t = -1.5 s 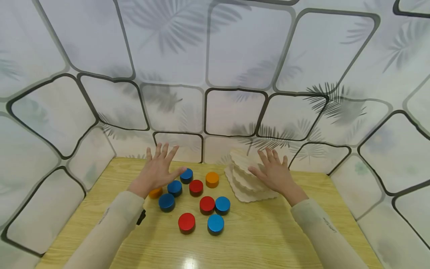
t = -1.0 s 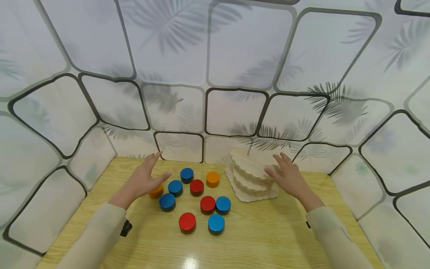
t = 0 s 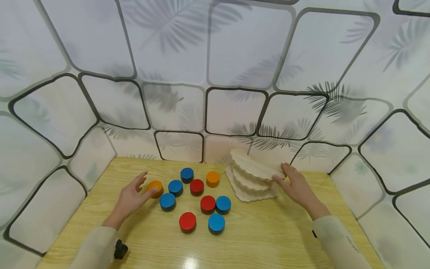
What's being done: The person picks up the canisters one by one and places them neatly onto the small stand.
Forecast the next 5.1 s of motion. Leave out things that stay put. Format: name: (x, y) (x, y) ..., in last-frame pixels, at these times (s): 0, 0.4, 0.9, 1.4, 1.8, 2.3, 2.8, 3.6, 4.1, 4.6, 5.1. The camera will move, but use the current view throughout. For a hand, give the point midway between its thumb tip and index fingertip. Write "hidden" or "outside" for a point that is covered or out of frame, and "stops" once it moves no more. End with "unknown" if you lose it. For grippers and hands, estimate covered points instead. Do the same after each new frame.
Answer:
orange round canister: (155, 189) (155, 189) (155, 189) (155, 189) (155, 187) (155, 187) (155, 186) (165, 174) (184, 167) (204, 162) (216, 161)
left hand: (152, 180) (154, 183) (154, 185) (154, 186) (155, 186) (155, 187) (155, 186) (166, 174) (186, 168) (206, 162) (218, 163)

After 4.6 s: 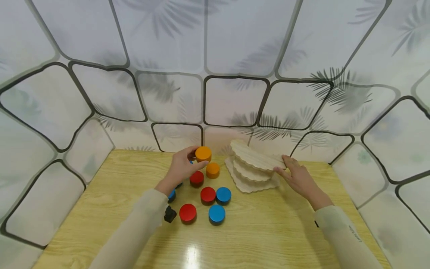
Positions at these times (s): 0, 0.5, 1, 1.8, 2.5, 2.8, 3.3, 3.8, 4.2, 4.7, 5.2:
orange round canister: (203, 155) (216, 154) (230, 151) (256, 155) (269, 155) (271, 154) (273, 155) (276, 155) stops
left hand: (205, 155) (217, 155) (232, 151) (257, 155) (270, 156) (272, 155) (273, 155) (275, 154) (277, 154) (276, 153) (266, 152)

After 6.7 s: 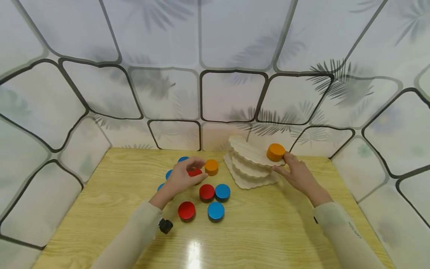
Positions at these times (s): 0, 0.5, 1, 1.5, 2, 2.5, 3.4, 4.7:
blue round canister: (161, 188) (161, 188) (161, 188) (161, 188) (161, 188) (165, 192) (165, 192) (184, 177)
left hand: (206, 168) (191, 175) (174, 179) (168, 183) (167, 185) (168, 188) (168, 189) (186, 174)

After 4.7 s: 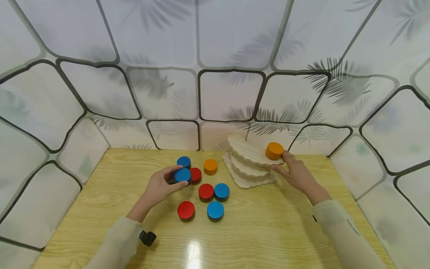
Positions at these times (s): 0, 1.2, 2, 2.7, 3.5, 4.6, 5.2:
blue round canister: (183, 176) (217, 157) (237, 150) (249, 149) (255, 148) stops
left hand: (185, 174) (220, 155) (240, 148) (251, 147) (256, 145) (260, 144) (260, 144)

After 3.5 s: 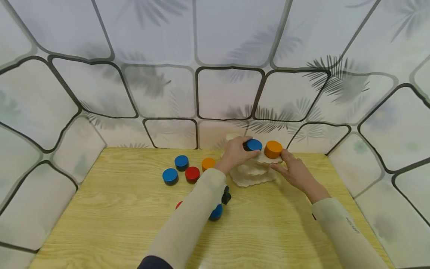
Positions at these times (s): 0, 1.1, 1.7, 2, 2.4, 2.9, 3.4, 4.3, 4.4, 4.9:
left hand: (255, 144) (259, 143) (259, 143) (258, 143) (252, 145) (237, 151) (219, 163) (195, 185) (193, 187) (189, 196)

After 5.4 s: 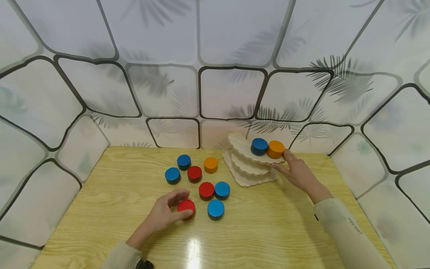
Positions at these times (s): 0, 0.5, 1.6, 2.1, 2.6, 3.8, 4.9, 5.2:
red round canister: (186, 208) (187, 208) (187, 208) (187, 208) (190, 200) (211, 172) (231, 151) (233, 147)
left hand: (191, 200) (192, 202) (191, 205) (191, 206) (193, 198) (213, 169) (233, 148) (236, 144)

